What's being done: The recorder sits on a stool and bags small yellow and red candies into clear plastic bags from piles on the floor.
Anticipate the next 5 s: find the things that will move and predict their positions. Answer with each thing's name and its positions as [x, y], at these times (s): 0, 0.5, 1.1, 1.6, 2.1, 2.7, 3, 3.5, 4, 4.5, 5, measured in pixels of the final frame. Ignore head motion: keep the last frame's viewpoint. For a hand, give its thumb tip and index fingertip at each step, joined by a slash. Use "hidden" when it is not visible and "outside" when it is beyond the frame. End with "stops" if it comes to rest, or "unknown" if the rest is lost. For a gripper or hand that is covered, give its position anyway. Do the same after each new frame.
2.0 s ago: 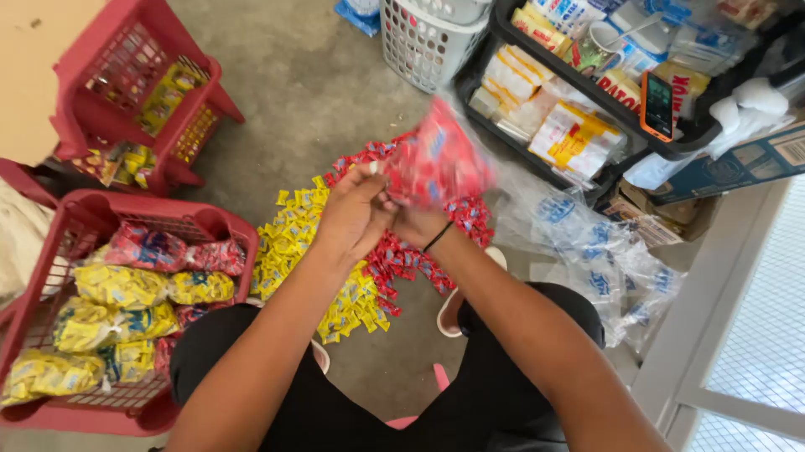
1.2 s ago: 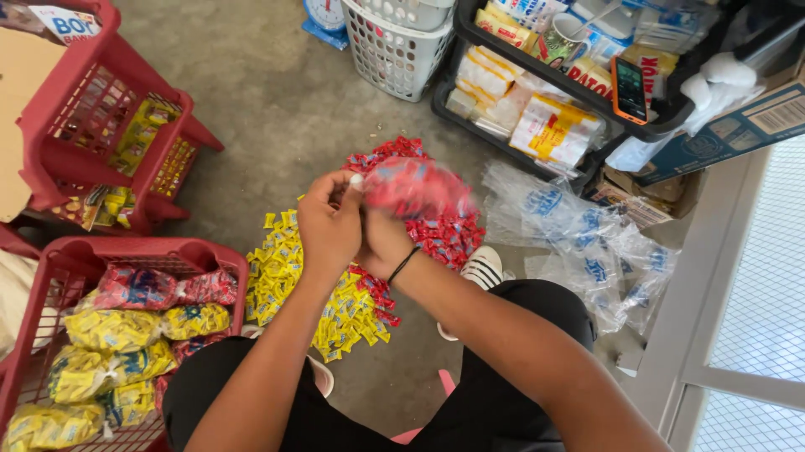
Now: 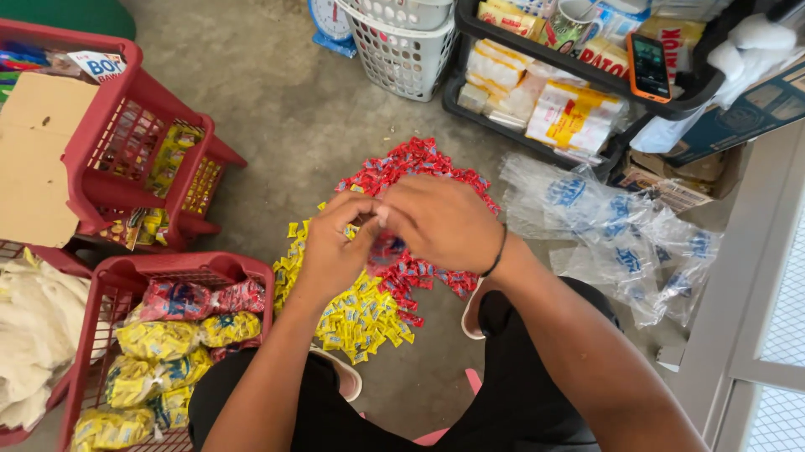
clear bag of red candies: [386, 247] [380, 245] [379, 259] [392, 275] [370, 288] [364, 274] [346, 231] [378, 210] [559, 315] [573, 336] [581, 315]
left hand: [379, 220]/[381, 209] [369, 219]/[374, 209] [369, 219]/[363, 216] [380, 250]/[368, 243] [389, 254]/[403, 242] [373, 275]/[392, 222] [349, 233]/[350, 190] [338, 222]/[326, 192] [263, 233]/[273, 226] [347, 240]/[344, 235] [349, 296]/[340, 268]
right hand: [389, 216]/[393, 213] [389, 218]/[382, 200] [393, 230]/[384, 217] [397, 253]/[388, 242] [417, 217]/[417, 211] [423, 186]/[423, 183] [384, 248]/[372, 200] [391, 239]/[398, 195] [556, 326]/[560, 327] [572, 332]/[571, 328] [572, 241]/[577, 233]

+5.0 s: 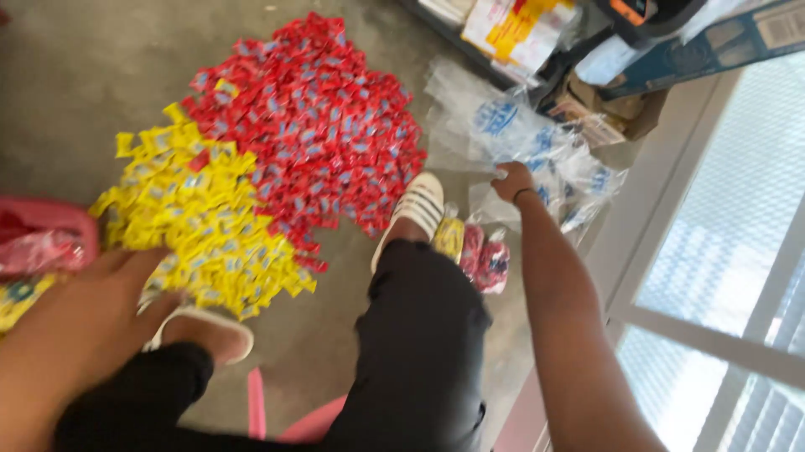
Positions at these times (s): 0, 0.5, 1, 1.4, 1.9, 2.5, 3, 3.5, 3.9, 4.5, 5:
clear plastic bag with blue logo: [494, 121] [475, 124] [262, 214] [229, 169] [167, 200] [201, 186] [171, 177] outside [80, 280] [88, 224] [205, 185]
handful of yellow candies: hidden hidden hidden hidden hidden hidden hidden hidden hidden [262, 223] [208, 216]
left hand: [173, 298]/[160, 251] [212, 349]/[211, 317] [245, 305]/[223, 197] [199, 228]/[193, 224] [155, 178]/[147, 189] [182, 204]/[176, 197] [111, 209]/[78, 172] [19, 185]/outside [67, 215]/[72, 216] [95, 165]/[91, 157] [152, 187]/[147, 183]
right hand: [491, 176]/[497, 165] [490, 139]/[496, 132] [274, 211]/[278, 200] [278, 84]/[304, 55] [200, 236]/[196, 221] [208, 155]/[206, 141] [186, 153]/[186, 167] [269, 252]/[269, 242] [237, 241]/[237, 233] [249, 221]/[247, 213] [174, 211]/[186, 197]

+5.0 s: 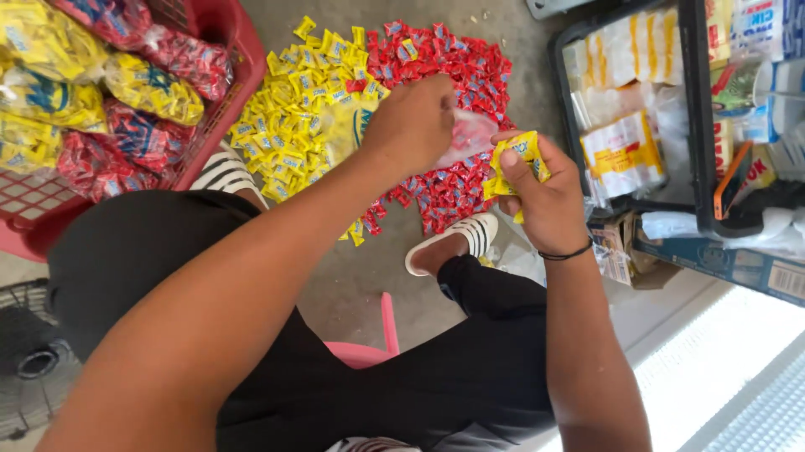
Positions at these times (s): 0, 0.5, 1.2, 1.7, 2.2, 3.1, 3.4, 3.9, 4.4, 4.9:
clear plastic bag with blue logo: [463, 133] [485, 145] [389, 97] [370, 128] [483, 132] [483, 135] [485, 137] [485, 132] [475, 126] [481, 133]
handful of yellow candies: [516, 169] [544, 165] [513, 163] [502, 157] [524, 154] [529, 164] [518, 167] [529, 155] [507, 156] [530, 161]
left hand: [450, 110]/[447, 104] [468, 130]/[461, 116] [485, 143]/[484, 105] [477, 122]/[478, 112] [474, 123]/[470, 115] [478, 124]/[469, 120] [475, 128]/[472, 124] [473, 127]/[469, 122] [471, 121]/[466, 117] [469, 127]/[462, 118]
right hand: [506, 152]/[497, 144] [552, 148]/[529, 131] [520, 140]/[492, 133] [505, 133]/[496, 145] [525, 139]/[511, 141] [534, 132]/[502, 129] [511, 127]/[494, 126] [535, 133]/[516, 114] [505, 138]/[493, 111] [527, 131]/[513, 115]

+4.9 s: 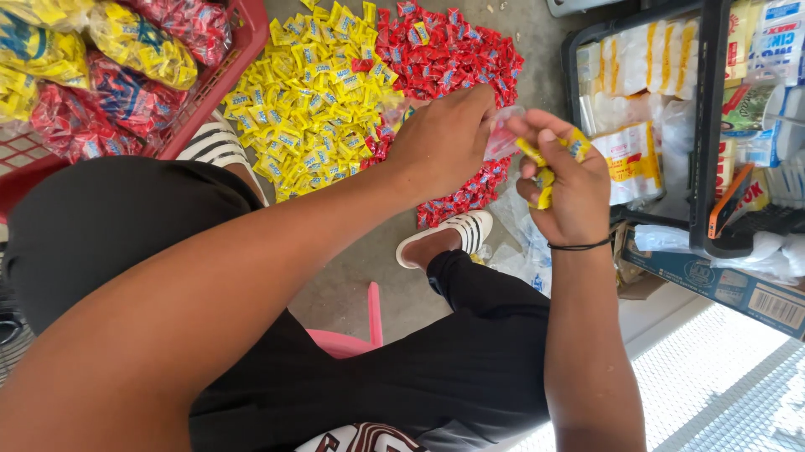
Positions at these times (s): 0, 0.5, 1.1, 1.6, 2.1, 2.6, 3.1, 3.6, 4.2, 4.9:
handful of yellow candies: [547, 164] [530, 164] [549, 155] [550, 160] [562, 148] [538, 142] [565, 145] hidden hidden [561, 153]
left hand: [489, 125]/[483, 115] [492, 130]/[483, 123] [489, 127]/[481, 119] [488, 121]/[481, 116] [486, 126]/[481, 120] [485, 126]/[482, 122] [486, 123]/[480, 118] [483, 127]/[479, 120] [490, 122]/[486, 117] [451, 154]/[480, 122]
right hand: [547, 133]/[534, 116] [535, 127]/[516, 122] [569, 127]/[556, 116] [545, 141]/[532, 116] [578, 116]/[548, 106] [537, 118]/[515, 113] [559, 127]/[539, 129] [524, 149]/[537, 125] [505, 133]/[509, 116] [572, 125]/[576, 109]

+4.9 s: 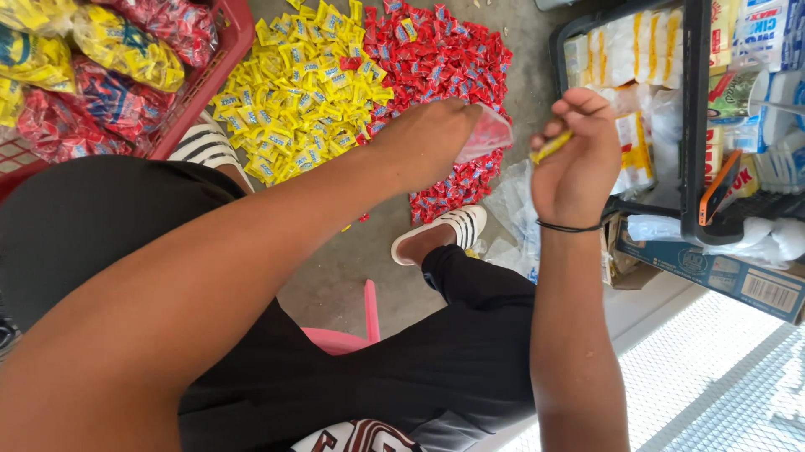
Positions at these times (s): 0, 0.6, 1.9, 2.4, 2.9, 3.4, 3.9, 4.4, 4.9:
clear plastic bag with blue logo: [484, 133] [486, 129] [524, 109] [494, 111] [500, 128] [495, 137] [496, 121] [492, 109] [483, 119]
handful of yellow candies: hidden hidden hidden [285, 95] [402, 73] [477, 114] [449, 96] [459, 89] [471, 92]
left hand: [442, 152]/[470, 119] [466, 132]/[471, 102] [282, 116]/[233, 105] [297, 110]/[279, 102] [424, 51]/[433, 65] [507, 110]/[520, 114] [477, 84]/[484, 69] [482, 65]/[479, 68] [489, 71]/[489, 77]
right hand: [560, 118]/[564, 102] [537, 103]/[542, 95] [589, 122]/[576, 135] [549, 117]/[542, 123] [558, 124]/[546, 137] [537, 120]/[524, 126] [549, 117]/[537, 124] [526, 120]/[520, 117] [520, 114]/[508, 119]

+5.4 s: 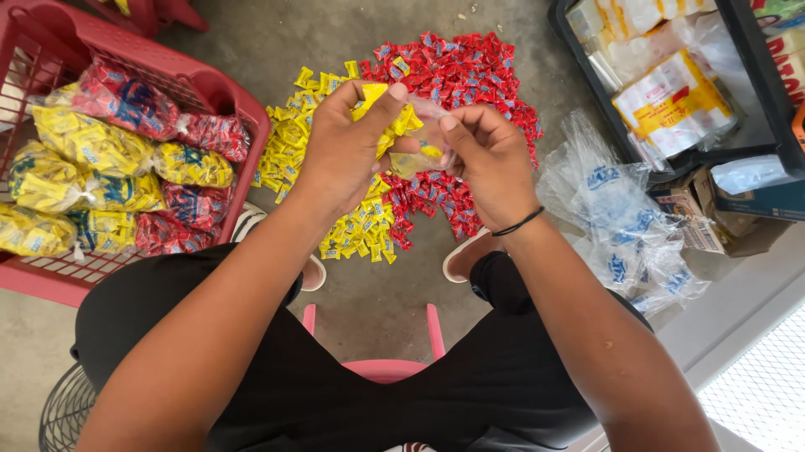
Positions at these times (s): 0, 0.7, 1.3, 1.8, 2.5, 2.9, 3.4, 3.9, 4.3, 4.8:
clear plastic bag with blue logo: [424, 141] [442, 146] [442, 160] [440, 164] [438, 157] [441, 157] [451, 150] [447, 142] [438, 153] [446, 157]
handful of yellow candies: [389, 117] [394, 125] [404, 134] [409, 137] [403, 134] [419, 140] [413, 145] [430, 139] [398, 128] [421, 138]
left hand: [399, 89]/[396, 100] [424, 113]/[413, 122] [426, 121]/[412, 130] [431, 124]/[415, 119] [426, 120]/[407, 115] [441, 139]/[419, 120] [427, 124]/[424, 130] [449, 140]/[432, 123] [426, 118]/[413, 128] [451, 144]/[432, 127]
right hand: [451, 120]/[446, 124] [459, 113]/[462, 115] [445, 123]/[448, 130] [442, 130]/[439, 137] [440, 121]/[436, 127] [442, 117]/[438, 122] [460, 110]/[451, 113] [463, 114]/[458, 119] [446, 118]/[441, 119] [453, 122]/[441, 116]

